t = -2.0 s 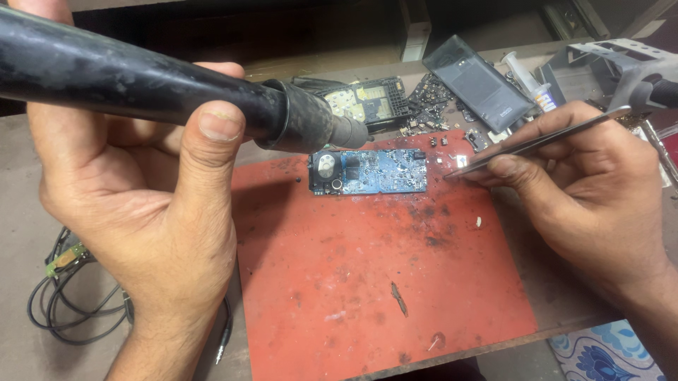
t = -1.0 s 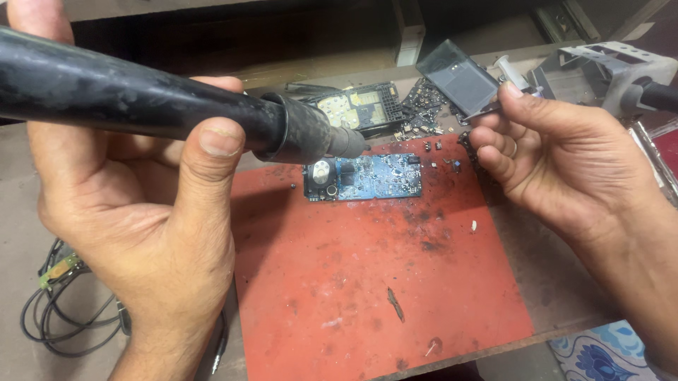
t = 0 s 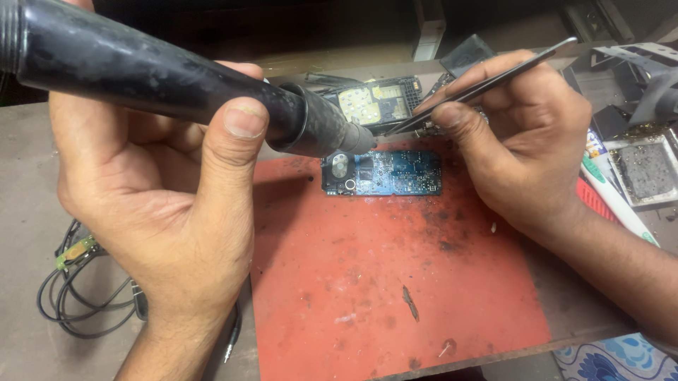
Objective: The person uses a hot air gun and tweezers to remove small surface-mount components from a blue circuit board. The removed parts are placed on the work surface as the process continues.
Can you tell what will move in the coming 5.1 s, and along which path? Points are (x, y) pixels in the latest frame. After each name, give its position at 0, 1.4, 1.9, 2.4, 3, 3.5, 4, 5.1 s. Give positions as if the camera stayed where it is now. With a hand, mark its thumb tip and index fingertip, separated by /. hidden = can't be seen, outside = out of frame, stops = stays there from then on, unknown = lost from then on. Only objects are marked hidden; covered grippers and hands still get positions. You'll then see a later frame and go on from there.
metal tweezers: (477, 89) (460, 108) stops
left hand: (251, 103)/(111, 22) (256, 107)/(162, 51) (264, 109)/(174, 57) (264, 111)/(174, 56) (268, 109)/(184, 63) (268, 111)/(187, 65) (267, 110)/(177, 53) (266, 110)/(179, 57)
right hand: (444, 105)/(460, 85) (432, 132)/(440, 118) (423, 126)/(432, 115) (429, 132)/(437, 117) (421, 129)/(427, 111) stops

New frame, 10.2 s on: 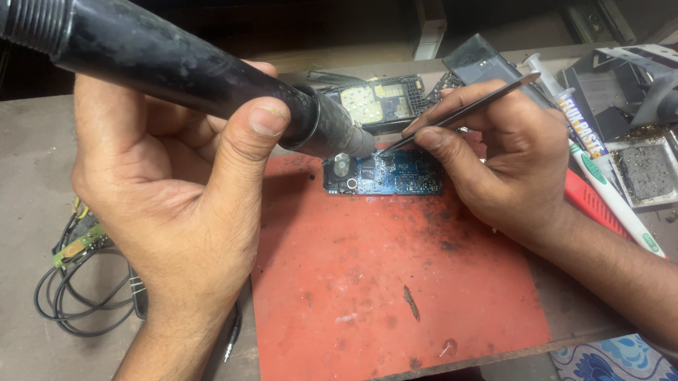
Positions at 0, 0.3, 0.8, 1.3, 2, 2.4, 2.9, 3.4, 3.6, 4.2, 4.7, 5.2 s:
left hand: (273, 107)/(190, 56) (274, 100)/(179, 42) (271, 102)/(172, 30) (274, 98)/(176, 41) (275, 103)/(180, 41) (273, 99)/(179, 42) (274, 98)/(178, 40) (275, 105)/(179, 42) (278, 100)/(184, 45) (277, 106)/(192, 51) (275, 99)/(185, 47) (274, 104)/(189, 55)

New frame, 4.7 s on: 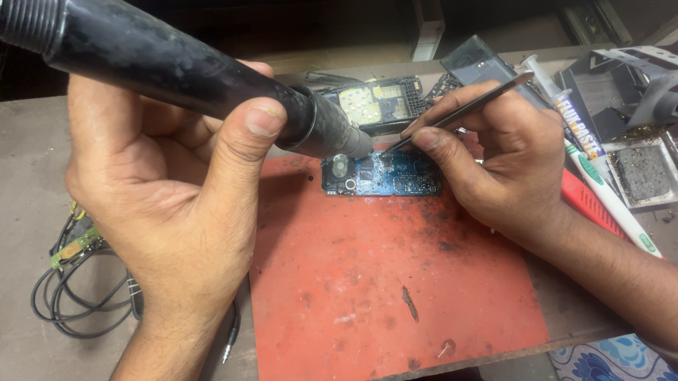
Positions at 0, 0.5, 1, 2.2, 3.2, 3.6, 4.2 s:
black hot air gun: (200, 83) (200, 84) (198, 86) (226, 92) (220, 89) (218, 90) (252, 105)
metal tweezers: (456, 113) (456, 113) (492, 86) (573, 91) (562, 105) (579, 97) (545, 117)
left hand: (271, 100)/(181, 49) (269, 106)/(185, 57) (260, 117)/(177, 71) (259, 121)/(180, 59) (251, 125)/(170, 55) (249, 119)/(166, 52) (311, 124)/(221, 39)
right hand: (422, 130)/(431, 120) (424, 129)/(432, 117) (453, 104)/(473, 77) (530, 104)/(552, 86) (521, 113)/(536, 101) (547, 105)/(562, 88) (507, 130)/(522, 116)

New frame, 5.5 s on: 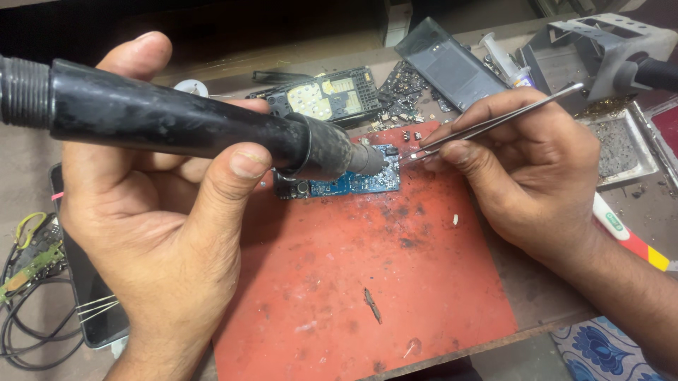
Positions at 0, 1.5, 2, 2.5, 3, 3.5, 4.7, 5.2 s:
left hand: (264, 143)/(161, 66) (261, 147)/(154, 54) (257, 144)/(155, 65) (257, 143)/(152, 66) (256, 146)/(151, 66) (258, 146)/(149, 63) (254, 146)/(139, 51) (256, 147)/(145, 63)

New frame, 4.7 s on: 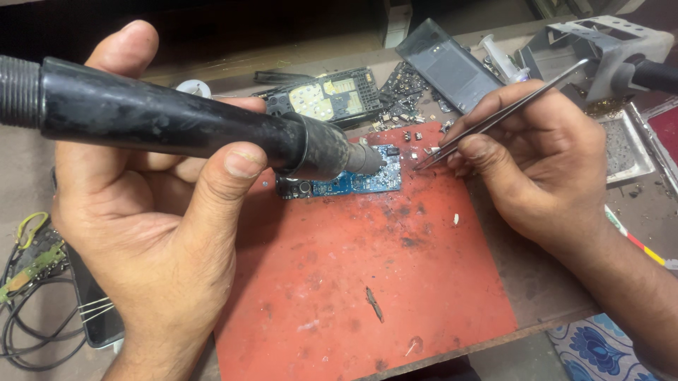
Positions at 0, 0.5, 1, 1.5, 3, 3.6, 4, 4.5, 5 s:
metal tweezers: (499, 115) (500, 116) (501, 116) (513, 112) (488, 119) stops
left hand: (258, 141)/(142, 44) (260, 142)/(149, 57) (260, 140)/(151, 55) (258, 141)/(145, 47) (270, 138)/(146, 42) (266, 145)/(143, 44) (264, 143)/(144, 46) (260, 142)/(139, 38) (261, 144)/(140, 41)
right hand: (469, 138)/(477, 116) (471, 137)/(476, 119) (469, 138)/(474, 119) (482, 138)/(490, 120) (450, 141)/(459, 121) (457, 135)/(465, 115) (452, 140)/(461, 117) (457, 137)/(467, 114) (451, 140)/(462, 119)

